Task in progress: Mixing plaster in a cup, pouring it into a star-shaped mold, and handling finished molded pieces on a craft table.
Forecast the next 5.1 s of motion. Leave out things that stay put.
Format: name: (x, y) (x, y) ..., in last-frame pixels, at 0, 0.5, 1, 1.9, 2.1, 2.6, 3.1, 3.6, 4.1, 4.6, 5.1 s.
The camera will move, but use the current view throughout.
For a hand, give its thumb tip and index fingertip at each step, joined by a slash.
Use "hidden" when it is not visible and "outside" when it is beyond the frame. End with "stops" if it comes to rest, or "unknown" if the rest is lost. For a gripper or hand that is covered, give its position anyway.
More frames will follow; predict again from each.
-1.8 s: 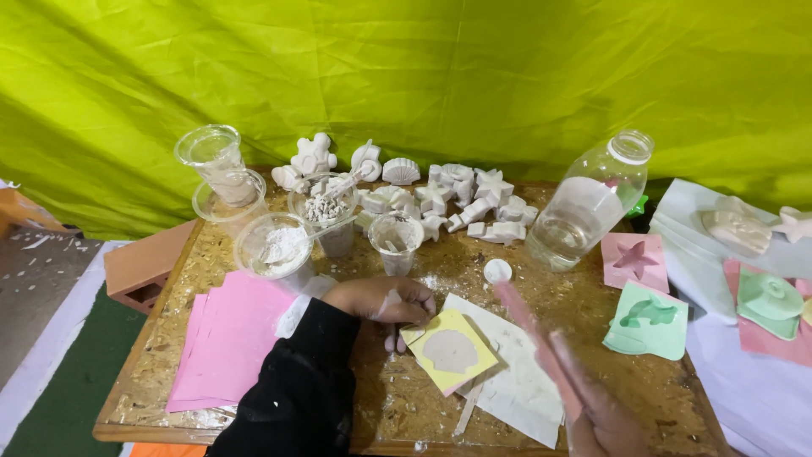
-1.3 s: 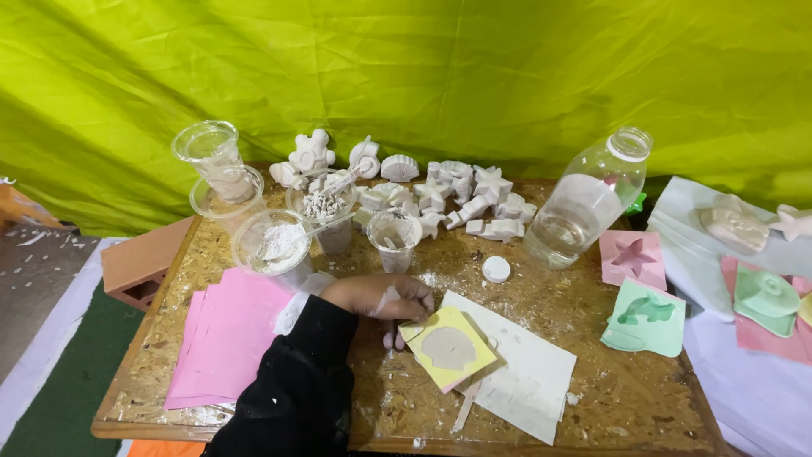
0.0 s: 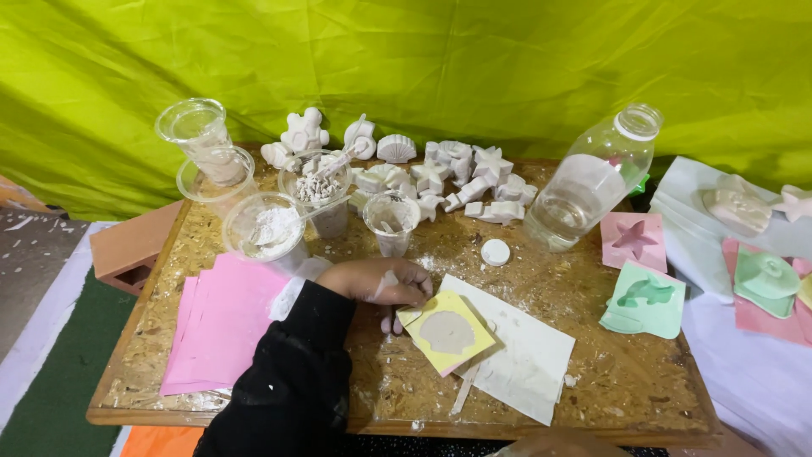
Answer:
pink paper sheet: (486, 382) (483, 422) (578, 279) (556, 301) (544, 338) (511, 440) (538, 298) (550, 290) (475, 385) outside (498, 349)
right hand: outside/(509, 430) (500, 408)/(491, 425) (589, 342)/(583, 364) (600, 345)/(599, 300) (605, 334)/(596, 334) (539, 423)/(519, 401) (559, 348)/(553, 328) (564, 351)/(554, 380) (537, 403)/(517, 374) (509, 450)/(467, 419) (558, 398)/(525, 342)

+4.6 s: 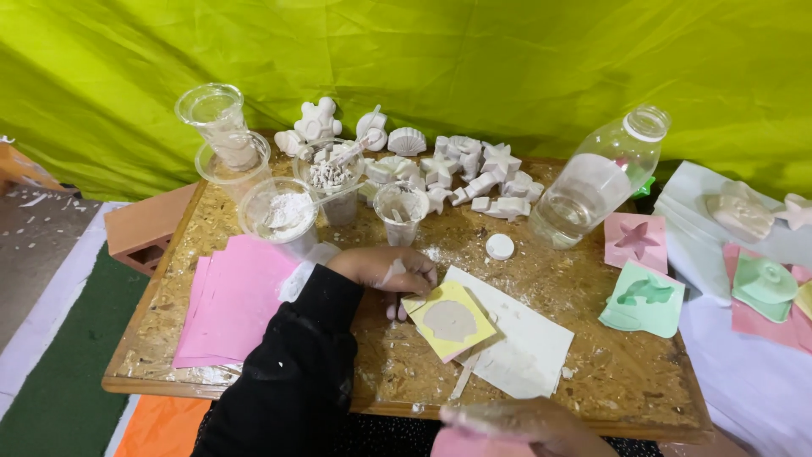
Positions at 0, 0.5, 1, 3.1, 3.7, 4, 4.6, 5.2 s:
pink paper sheet: (480, 444) (504, 342) (555, 282) hidden (502, 319) (521, 293) (488, 441) (529, 300)
right hand: (511, 438)/(471, 407) (561, 391)/(530, 336) (562, 346)/(546, 348) unknown

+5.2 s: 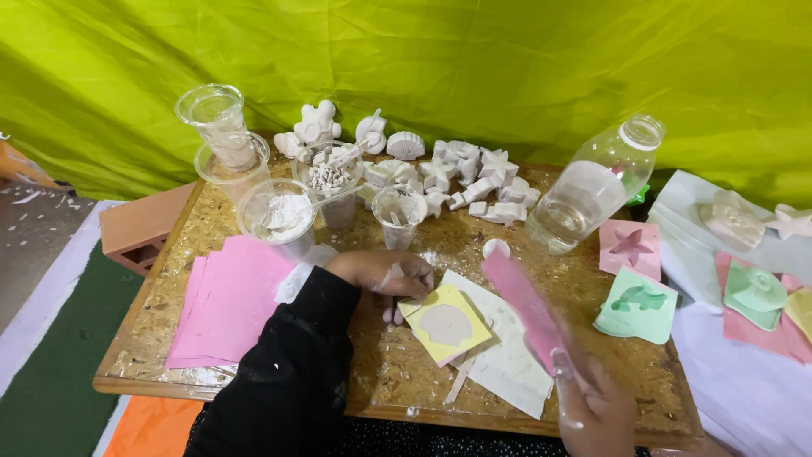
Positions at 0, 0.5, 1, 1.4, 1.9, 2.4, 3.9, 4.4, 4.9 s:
pink paper sheet: (527, 307) (517, 322) (507, 337) (528, 311) (480, 357) (474, 441) (463, 390) (486, 450) (535, 347)
right hand: (553, 367)/(559, 334) (507, 430)/(477, 410) (537, 384)/(522, 341) (551, 370)/(547, 319) (512, 414)/(498, 354) (507, 434)/(475, 390) (514, 403)/(498, 366) (537, 455)/(500, 410) (547, 397)/(540, 343)

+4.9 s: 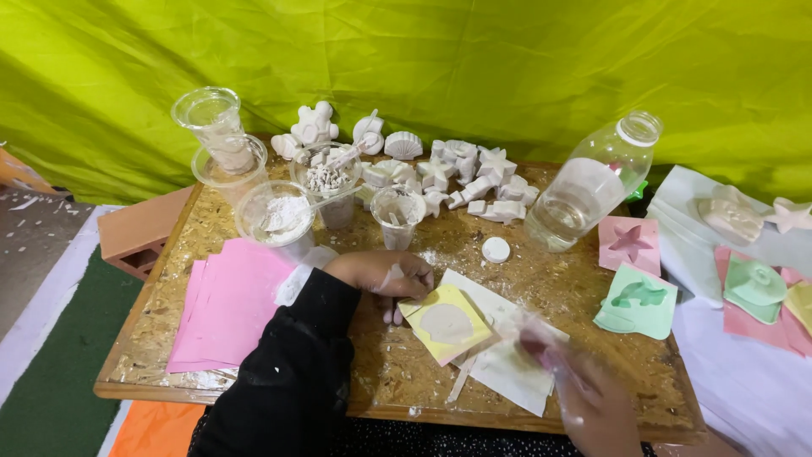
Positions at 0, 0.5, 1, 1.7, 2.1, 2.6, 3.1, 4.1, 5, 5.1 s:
pink paper sheet: (538, 348) (526, 321) (461, 451) (478, 336) (472, 351) (459, 402) (535, 298) (474, 440) (479, 351) (537, 286)
right hand: (551, 398)/(543, 344) (555, 378)/(545, 319) (492, 412)/(479, 376) (531, 378)/(525, 421) (521, 389)/(500, 342) (521, 406)/(507, 371) (549, 349)/(541, 349) (515, 421)/(480, 391) (523, 377)/(505, 381) (554, 341)/(550, 372)

